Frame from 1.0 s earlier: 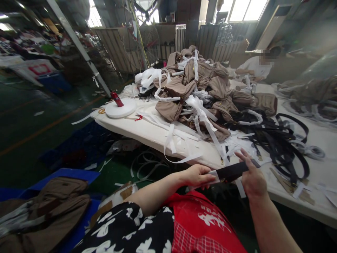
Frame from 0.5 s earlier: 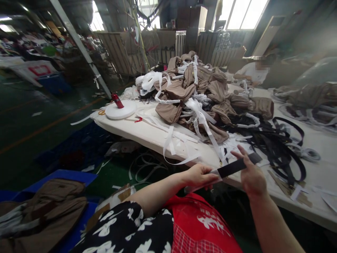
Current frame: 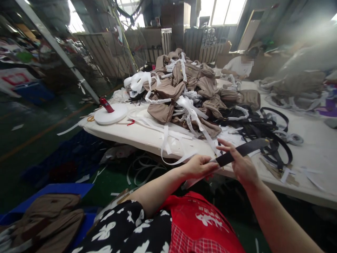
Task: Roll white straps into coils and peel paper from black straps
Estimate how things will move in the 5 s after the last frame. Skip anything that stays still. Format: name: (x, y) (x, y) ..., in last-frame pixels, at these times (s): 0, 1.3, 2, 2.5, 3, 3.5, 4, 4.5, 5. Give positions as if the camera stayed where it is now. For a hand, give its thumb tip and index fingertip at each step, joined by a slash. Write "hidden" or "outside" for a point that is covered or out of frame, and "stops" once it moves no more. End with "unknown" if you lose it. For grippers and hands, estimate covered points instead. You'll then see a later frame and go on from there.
black strap in white paper sleeve: (224, 160) (209, 166) (224, 178) (233, 165) (211, 158) (231, 160) (205, 148) (212, 163) (195, 140)
left hand: (221, 165)/(215, 171) (238, 146)/(230, 152) (226, 175)/(210, 183) (214, 157)/(216, 162) (210, 143)/(216, 161) (220, 161)/(211, 163) (203, 130)/(212, 142) (209, 152)/(210, 172) (186, 127)/(197, 130)
right hand: (230, 145)/(219, 142) (229, 145)/(219, 134) (226, 186)/(220, 175) (225, 168)/(224, 174) (207, 172)/(202, 168) (228, 164)/(225, 170) (198, 178)/(194, 176) (221, 158)/(216, 155) (209, 171)/(205, 175)

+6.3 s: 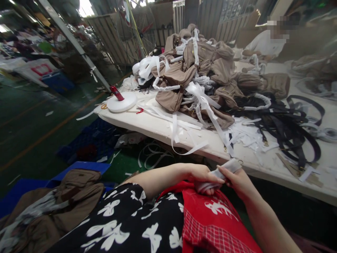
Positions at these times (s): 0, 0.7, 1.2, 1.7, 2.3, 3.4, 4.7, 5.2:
black strap in white paper sleeve: (215, 178) (215, 178) (211, 181) (202, 179) (190, 165) (228, 144) (238, 147) (241, 153)
short white paper strip: hidden hidden hidden hidden hidden hidden (269, 145) (291, 138)
left hand: (227, 183)/(216, 190) (226, 183)/(212, 190) (224, 168)/(212, 188) (216, 170)/(206, 183) (199, 157)/(192, 168) (231, 136)/(228, 140) (241, 136)/(240, 141) (246, 142)/(245, 147)
right hand: (217, 166)/(221, 175) (222, 169)/(223, 173) (214, 173)/(214, 170) (216, 169)/(212, 159) (195, 168)/(196, 157) (266, 145)/(268, 148) (267, 144)/(263, 145) (288, 141)/(287, 145)

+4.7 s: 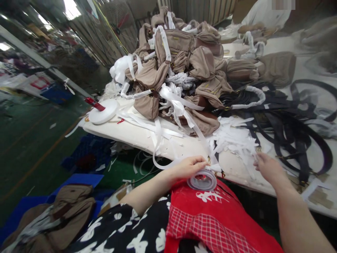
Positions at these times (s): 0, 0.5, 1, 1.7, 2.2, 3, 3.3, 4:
black strap in white paper sleeve: (202, 181) (209, 187) (204, 187) (201, 192) (198, 195) (202, 200) (201, 199) (196, 200)
short white paper strip: (258, 159) (273, 171) (221, 196) (206, 198) (202, 188) (212, 182) (209, 180) (200, 177)
left hand: (207, 164)/(208, 169) (215, 171)/(216, 175) (210, 172)/(211, 175) (209, 174)/(211, 178) (206, 177)/(208, 180) (212, 188)/(207, 194) (210, 184)/(207, 187) (204, 182)/(202, 181)
right hand: (255, 157)/(252, 158) (267, 176)/(267, 179) (226, 196)/(232, 206) (208, 206)/(218, 216) (206, 188)/(208, 190) (203, 175)/(204, 179) (210, 176)/(208, 179) (203, 184)/(202, 181)

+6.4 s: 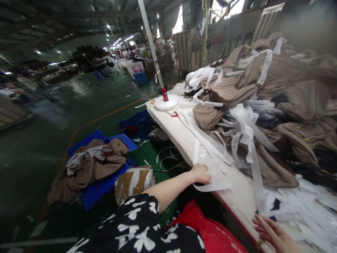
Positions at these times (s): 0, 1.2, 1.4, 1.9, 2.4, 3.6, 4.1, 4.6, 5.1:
long white paper sleeve: (205, 188) (254, 197) (241, 220) (279, 229) (267, 227) (253, 221) (249, 210) (293, 239) (262, 234)
left hand: (212, 179)/(212, 173) (256, 201)/(262, 219) (273, 252)/outside unknown

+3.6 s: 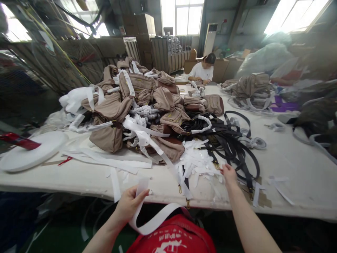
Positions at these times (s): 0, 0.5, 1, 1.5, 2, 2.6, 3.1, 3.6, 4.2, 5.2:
long white paper sleeve: (150, 225) (148, 216) (169, 209) (156, 230) (153, 230) (149, 234) (154, 217) (155, 217) (159, 218) (154, 212)
black strap with brass clasps: (243, 160) (253, 154) (251, 188) (208, 187) (174, 184) (176, 174) (180, 175) (185, 182) (174, 189) (168, 192)
left hand: (151, 189)/(148, 195) (149, 186)/(146, 193) (173, 203)/(168, 203) (161, 226)/(160, 220) (153, 229)/(160, 219) (155, 214)/(160, 220) (151, 207)/(155, 219) (152, 207)/(154, 220) (157, 206)/(158, 218) (152, 200)/(155, 214)
right hand: (219, 161)/(218, 164) (236, 159)/(235, 163) (223, 213)/(215, 211) (189, 202)/(188, 201) (161, 208)/(160, 202) (163, 195)/(160, 193) (162, 191)/(156, 188) (172, 184)/(162, 183) (159, 198)/(152, 197) (157, 194)/(146, 190)

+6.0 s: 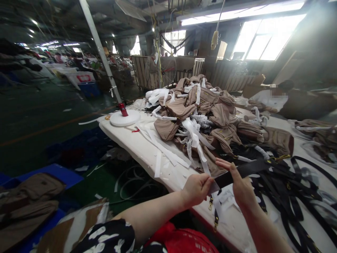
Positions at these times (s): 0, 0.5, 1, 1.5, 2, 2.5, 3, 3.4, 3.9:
long white paper sleeve: (213, 187) (219, 192) (218, 195) (217, 188) (214, 211) (214, 202) (209, 199) (177, 184) (158, 191)
black strap with brass clasps: (229, 177) (235, 181) (224, 178) (219, 185) (213, 207) (214, 203) (209, 199) (177, 184) (158, 191)
left hand: (213, 178)/(209, 190) (219, 182)/(216, 193) (223, 173)/(222, 184) (227, 190)/(222, 192) (213, 174)/(213, 194) (214, 197)/(214, 213) (193, 174)/(192, 179) (172, 171)/(167, 192) (159, 172)/(161, 173)
right hand: (232, 165)/(217, 164) (263, 161)/(251, 158) (226, 170)/(215, 164) (229, 177)/(219, 174) (211, 198)/(205, 196) (219, 197)/(210, 187) (204, 215)/(199, 208) (183, 183)/(185, 171) (146, 211)/(150, 211)

